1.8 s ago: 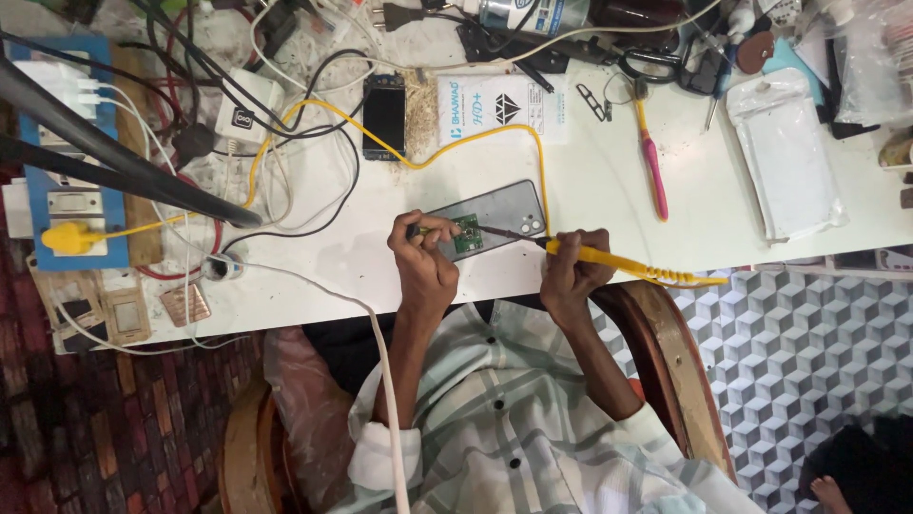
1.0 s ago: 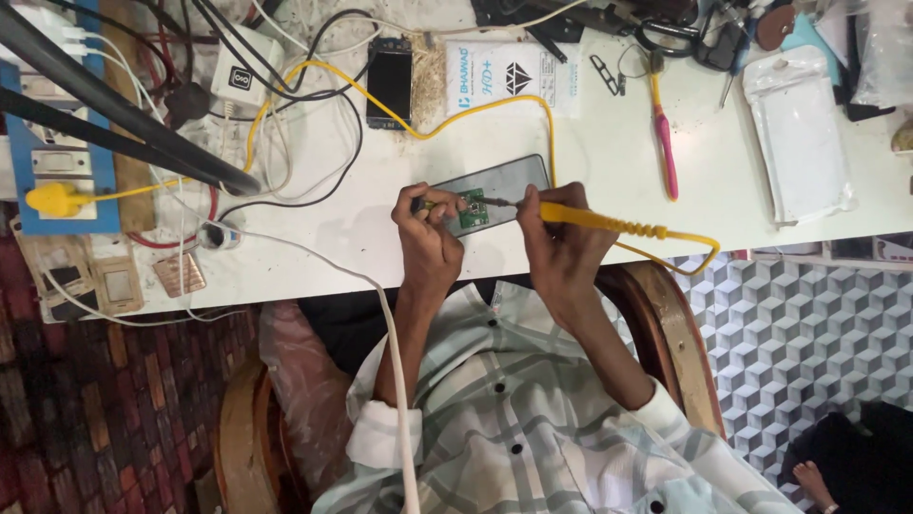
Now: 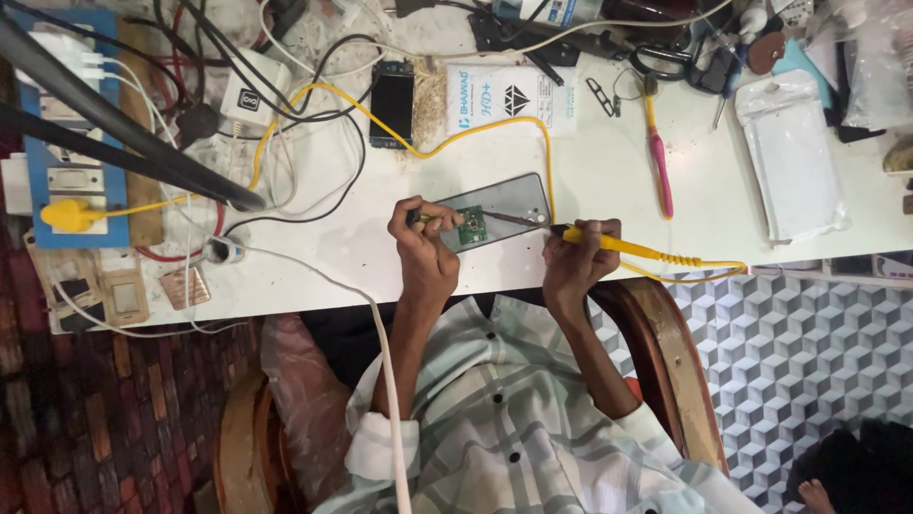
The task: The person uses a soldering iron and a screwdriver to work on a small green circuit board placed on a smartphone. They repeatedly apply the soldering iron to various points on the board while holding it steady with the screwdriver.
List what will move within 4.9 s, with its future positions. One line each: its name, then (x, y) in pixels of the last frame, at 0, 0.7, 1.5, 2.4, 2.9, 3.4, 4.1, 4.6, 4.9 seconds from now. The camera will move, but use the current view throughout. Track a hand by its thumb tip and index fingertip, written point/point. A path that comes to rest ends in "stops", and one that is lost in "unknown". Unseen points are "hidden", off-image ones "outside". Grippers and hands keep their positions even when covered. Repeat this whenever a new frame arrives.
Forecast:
yellow soldering iron: (602, 241) (598, 256) (601, 245) (601, 256) (583, 274) (568, 251) (556, 242) (562, 233) (559, 244)
left hand: (430, 229)/(420, 198) (439, 232)/(431, 203) (435, 235)/(426, 203) (434, 237)/(425, 205) (437, 236)/(427, 206) (437, 231)/(426, 206) (443, 248)/(430, 215) (441, 235)/(434, 209) (440, 238)/(429, 212)
right hand: (598, 222)/(580, 230) (584, 236)/(575, 244) (590, 228)/(573, 234) (586, 231)/(575, 240) (554, 242)/(561, 247) (527, 227)/(533, 218) (510, 226)/(520, 229) (517, 214)/(528, 220) (516, 234)/(521, 218)

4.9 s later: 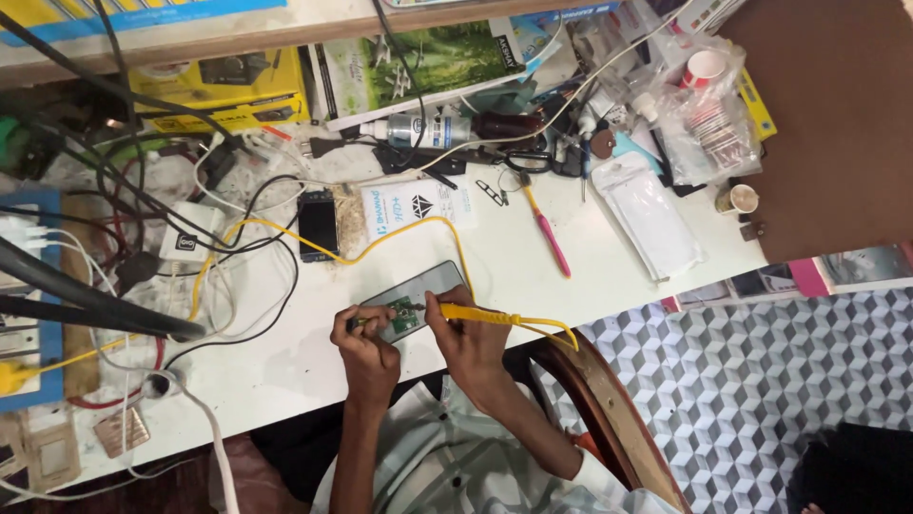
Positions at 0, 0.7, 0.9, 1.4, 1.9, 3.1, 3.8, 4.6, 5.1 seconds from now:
yellow soldering iron: (468, 313) (486, 341) (521, 315) (519, 307) (518, 310) (502, 332) (503, 331) (507, 329) (509, 324)
small screwdriver: (362, 321) (379, 329) (371, 327) (374, 333) (375, 328) (390, 333) (374, 337) (362, 321) (366, 331)
left hand: (375, 331)/(358, 308) (391, 338)/(386, 312) (378, 340)/(371, 314) (381, 338)/(372, 314) (381, 342)/(371, 314) (393, 337)/(398, 319) (382, 346)/(367, 323) (368, 326)/(353, 309) (371, 335)/(358, 316)
right hand: (431, 311)/(432, 297) (448, 319)/(450, 318) (512, 302)/(501, 303) (509, 292)/(500, 302) (501, 298)/(495, 309) (482, 313)/(482, 319) (482, 310)/(480, 321) (486, 308)/(487, 322) (492, 306)/(488, 316)

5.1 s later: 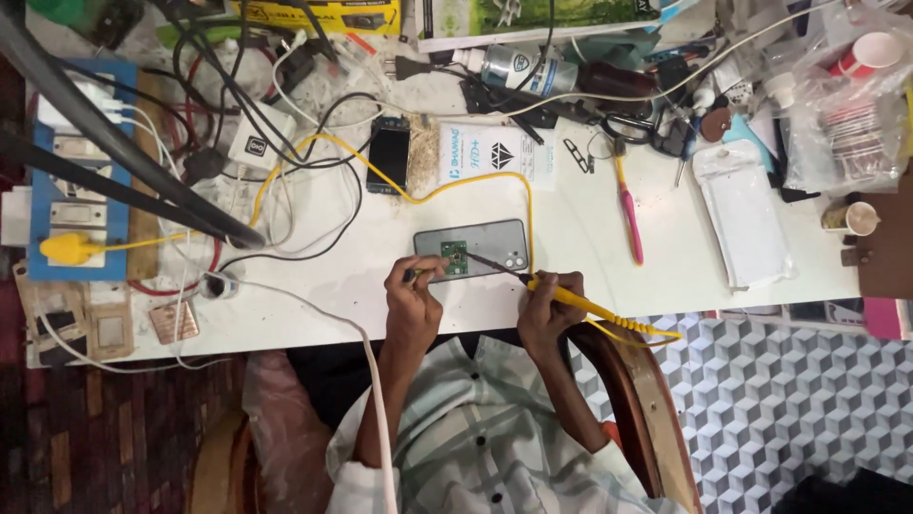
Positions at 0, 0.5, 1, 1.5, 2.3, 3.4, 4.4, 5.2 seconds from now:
yellow soldering iron: (566, 297) (566, 296) (582, 285) (574, 287) (566, 295) (561, 302) (570, 291) (578, 283)
right hand: (553, 274)/(545, 283) (551, 272)/(543, 281) (578, 268)/(562, 276) (565, 267)/(556, 277) (554, 272)/(549, 280) (544, 276)/(538, 289) (566, 271)/(555, 278) (574, 262)/(559, 274)

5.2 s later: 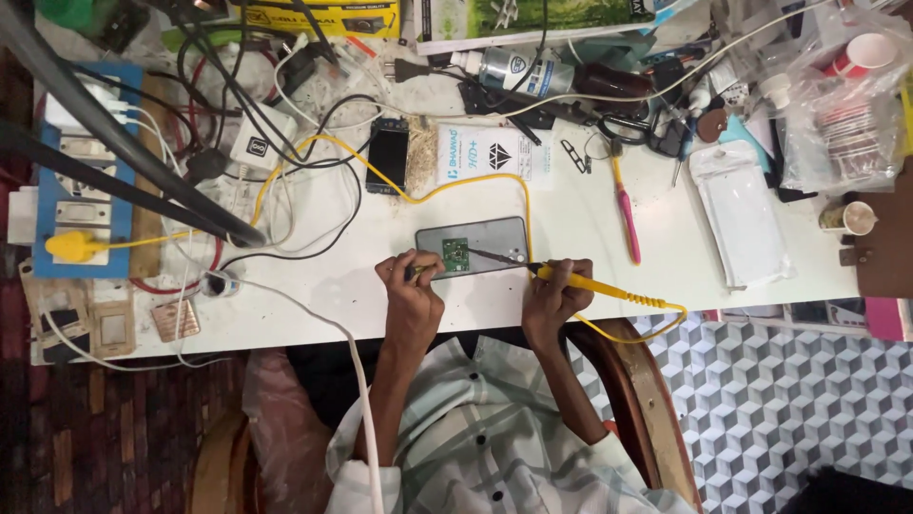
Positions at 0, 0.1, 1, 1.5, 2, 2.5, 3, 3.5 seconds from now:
yellow soldering iron: (573, 280) (573, 279) (545, 282) (568, 286) (560, 269) (561, 273) (576, 266) (558, 267)
left hand: (422, 274)/(418, 249) (427, 275)/(425, 251) (433, 273)/(423, 247) (436, 274)/(436, 253) (426, 276)/(421, 256) (427, 277)/(419, 252) (432, 272)/(429, 250) (423, 274)/(400, 240)
right hand: (569, 259)/(555, 271) (565, 260)/(552, 272) (525, 256)/(519, 250) (550, 263)/(546, 267) (544, 255)/(546, 250) (546, 257)/(547, 256) (562, 251)/(563, 250) (553, 249)/(549, 261)

